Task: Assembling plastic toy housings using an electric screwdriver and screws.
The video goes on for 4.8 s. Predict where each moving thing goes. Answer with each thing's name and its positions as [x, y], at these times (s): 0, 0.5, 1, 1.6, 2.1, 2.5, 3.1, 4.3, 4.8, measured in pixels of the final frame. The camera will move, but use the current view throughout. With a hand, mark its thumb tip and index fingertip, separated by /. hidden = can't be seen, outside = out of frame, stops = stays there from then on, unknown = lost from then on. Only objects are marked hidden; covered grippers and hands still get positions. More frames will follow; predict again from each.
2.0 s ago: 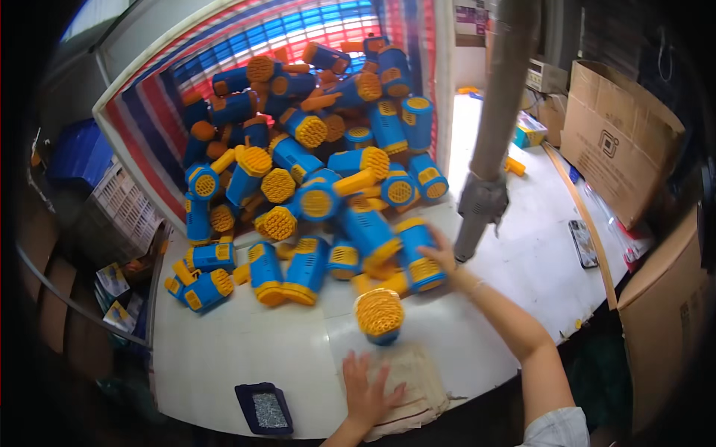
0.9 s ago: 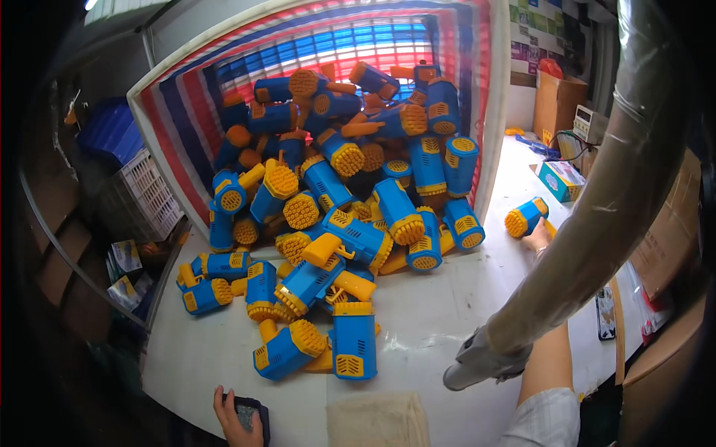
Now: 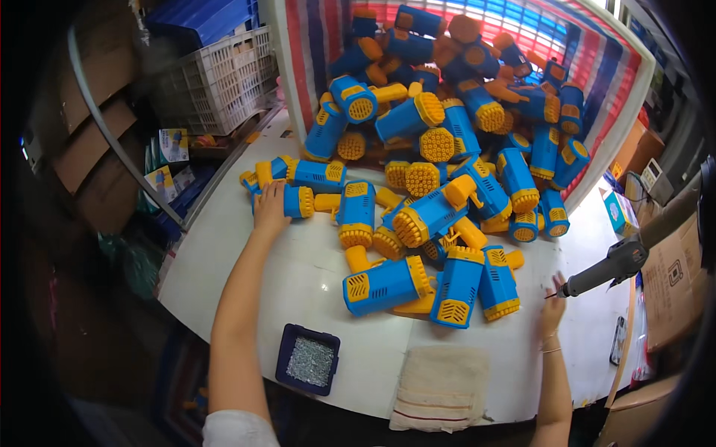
gray electric screwdriver: [606, 268] [606, 268] [606, 268] [598, 250] [595, 340] [603, 334] [616, 331] [550, 396] [522, 423]
blue and yellow toy bubble gun: [284, 202] [313, 288] [385, 365] stops
left hand: [286, 218]/[281, 183] [278, 310]/[291, 249] [369, 375]/[359, 346] [332, 378]/[329, 355] [334, 361]/[332, 349] [330, 356]/[324, 357] [400, 388]/[401, 382] [453, 405]/[453, 399] [439, 409]/[443, 393]
right hand: [550, 290]/[558, 273] [528, 344]/[532, 330] [450, 367]/[450, 349] [598, 253]/[605, 230] [572, 369]/[603, 318] [581, 354]/[612, 328] [592, 335]/[629, 309] [585, 410]/[523, 391] outside/[491, 414]

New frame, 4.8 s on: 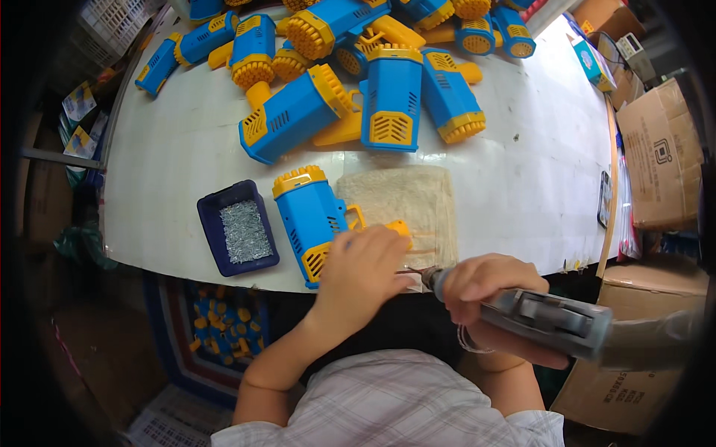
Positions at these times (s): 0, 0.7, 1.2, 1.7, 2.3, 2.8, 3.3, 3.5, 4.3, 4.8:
gray electric screwdriver: [526, 313] [504, 282] [561, 202] [528, 268] [534, 302] [530, 292] [550, 314] [520, 304] [549, 281] [529, 274]
blue and yellow toy bubble gun: [311, 226] [318, 219] [185, 334] hidden hidden hidden hidden hidden hidden hidden
blue and yellow toy bubble gun: [295, 114] [295, 114] [295, 114] [295, 114] [295, 114] [297, 119] [317, 185] [326, 208] [319, 211] [192, 332]
left hand: [404, 277]/[404, 254] [382, 251]/[385, 225] [250, 364]/[226, 310] [258, 240]/[251, 239] [377, 283]/[373, 275] [250, 107]/[241, 111] [372, 234]/[385, 205] [378, 251]/[393, 220] [373, 252]/[386, 220] [251, 251]/[247, 238]
right hand: [568, 379]/[476, 296] [467, 272]/[447, 268] [538, 200]/[517, 171] [568, 319]/[472, 267] [588, 351]/[465, 308] [593, 343]/[484, 297] [597, 362]/[517, 294] [502, 286]/[477, 284] [592, 335]/[525, 258] [579, 329]/[484, 261]

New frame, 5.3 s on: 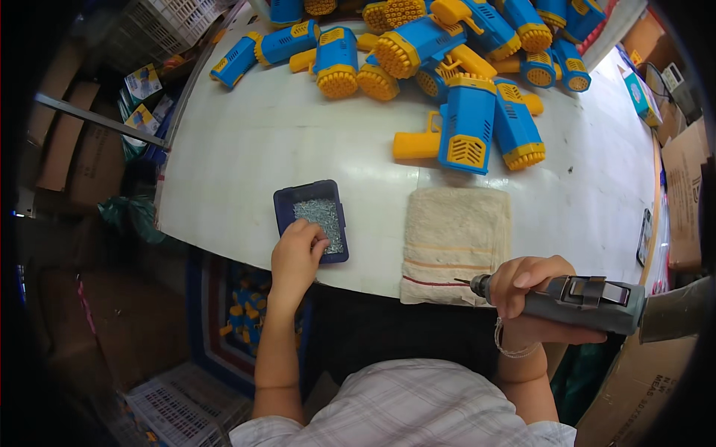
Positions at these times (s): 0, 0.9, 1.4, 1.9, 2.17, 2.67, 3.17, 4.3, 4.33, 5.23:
gray electric screwdriver: [565, 301] [589, 314] [592, 318] [591, 312] [569, 289] [556, 279] [591, 278] [591, 303] [593, 304] [603, 291]
blue and yellow toy bubble gun: [467, 124] [467, 124] [460, 122] [397, 191] [404, 197] [405, 198] [197, 213] hidden hidden hidden
blue and yellow toy bubble gun: [517, 124] [517, 124] [517, 124] [517, 124] [517, 124] [517, 124] [517, 124] [517, 124] [517, 124] [492, 162]
left hand: [323, 242]/[317, 238] [434, 272]/[442, 278] [395, 166]/[396, 135] [456, 243]/[467, 210] [456, 247]/[467, 221] [456, 246]/[466, 223] [308, 248]/[297, 193] [454, 271]/[458, 262] [456, 274]/[461, 263] [514, 128]/[501, 109]
right hand: [610, 339]/[525, 277] [623, 354]/[557, 313] [624, 363]/[556, 310] [609, 314]/[552, 291] [569, 318]/[526, 255] [564, 302]/[516, 261] [626, 327]/[572, 239] [622, 348]/[546, 286] [624, 349]/[549, 288] [626, 335]/[570, 270]

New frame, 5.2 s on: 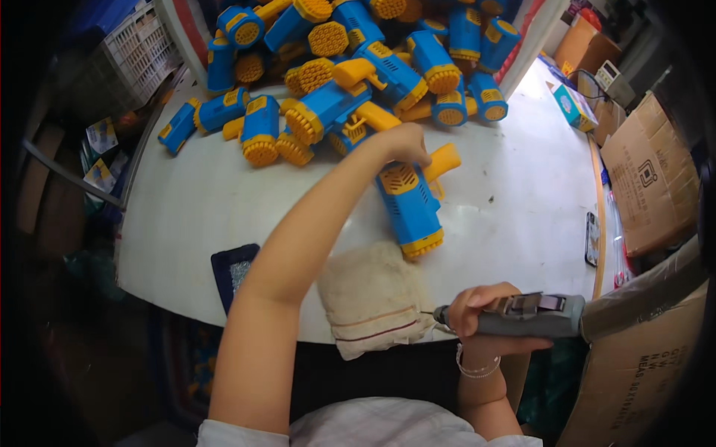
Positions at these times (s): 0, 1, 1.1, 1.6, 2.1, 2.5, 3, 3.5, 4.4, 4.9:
gray electric screwdriver: [517, 316] [463, 321] [459, 323] [450, 318] [436, 261] [491, 271] [466, 327] [482, 319] [526, 321] [481, 312]
folded beige towel: [373, 299] [373, 299] [373, 299] [373, 299] [368, 294] [394, 270] stops
blue and yellow toy bubble gun: [411, 209] [298, 279] [301, 279] [305, 278] [188, 360] hidden hidden hidden hidden hidden
blue and yellow toy bubble gun: [350, 134] [350, 134] [350, 134] [350, 134] [350, 134] [350, 134] [350, 134] [350, 134] [352, 146] [311, 252]
left hand: [427, 174]/[416, 157] [363, 306]/[364, 275] [364, 305]/[365, 277] [361, 300]/[364, 286] [218, 376]/[178, 317] [264, 295]/[262, 285] [271, 289]/[270, 288] [363, 316]/[365, 310] [368, 176]/[377, 170] [376, 288]/[378, 250]
right hand: [557, 351]/[476, 303] [423, 306]/[419, 302] [411, 306]/[407, 304] [485, 340]/[415, 300] [470, 279]/[401, 238] [531, 298]/[453, 241] [518, 349]/[414, 315] [505, 327]/[438, 321] [565, 356]/[481, 304] [513, 352]/[430, 283]

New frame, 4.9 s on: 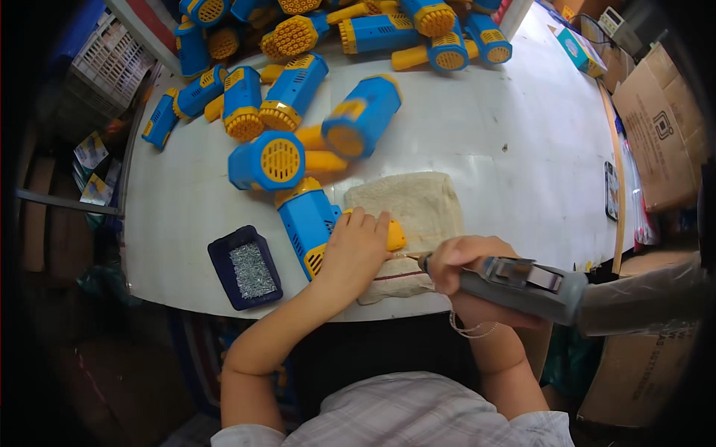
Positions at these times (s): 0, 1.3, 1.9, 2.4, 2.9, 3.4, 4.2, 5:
gray electric screwdriver: [509, 286] [497, 252] [532, 277] [485, 278] [476, 276] [552, 256] [501, 308] [491, 329]
left hand: [388, 256]/[387, 214] [391, 252]/[388, 215] [388, 254]/[396, 220] [387, 253]/[394, 222] [387, 248]/[394, 222] [397, 266]/[402, 226] [260, 274]/[253, 273] [375, 302]/[370, 294]
right hand: [545, 334]/[447, 253] [541, 290]/[449, 231] [584, 322]/[492, 249] [438, 254]/[429, 258] [434, 250]/[426, 260] [597, 301]/[522, 183] [573, 345]/[454, 278] [554, 378]/[443, 331]

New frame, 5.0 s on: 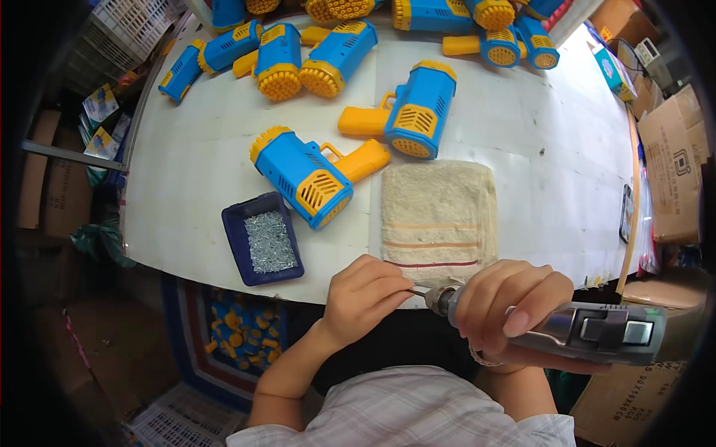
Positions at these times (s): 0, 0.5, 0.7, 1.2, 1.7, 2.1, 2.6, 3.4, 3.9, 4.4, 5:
gray electric screwdriver: [559, 324] [574, 323] [589, 316] [560, 300] [550, 281] [550, 282] [544, 279] [535, 273] [590, 270] [541, 273] [543, 314]
blue and yellow toy bubble gun: [301, 178] [301, 178] [301, 178] [338, 220] [338, 221] [338, 223] [339, 221] [339, 220] [350, 214] [202, 344] hidden
left hand: [406, 291]/[404, 281] [411, 290]/[414, 280] [418, 257]/[410, 227] [416, 241]/[412, 211] [424, 249]/[422, 219] [425, 250]/[431, 218] unknown
right hand: [605, 372]/[517, 325] [612, 372]/[531, 325] [623, 361]/[551, 311] [570, 324]/[517, 266] [494, 257]/[504, 248] [532, 278]/[504, 249] [559, 314]/[502, 249] [559, 323]/[486, 254] [620, 318]/[574, 193] [592, 319]/[497, 229] [599, 357]/[494, 297]

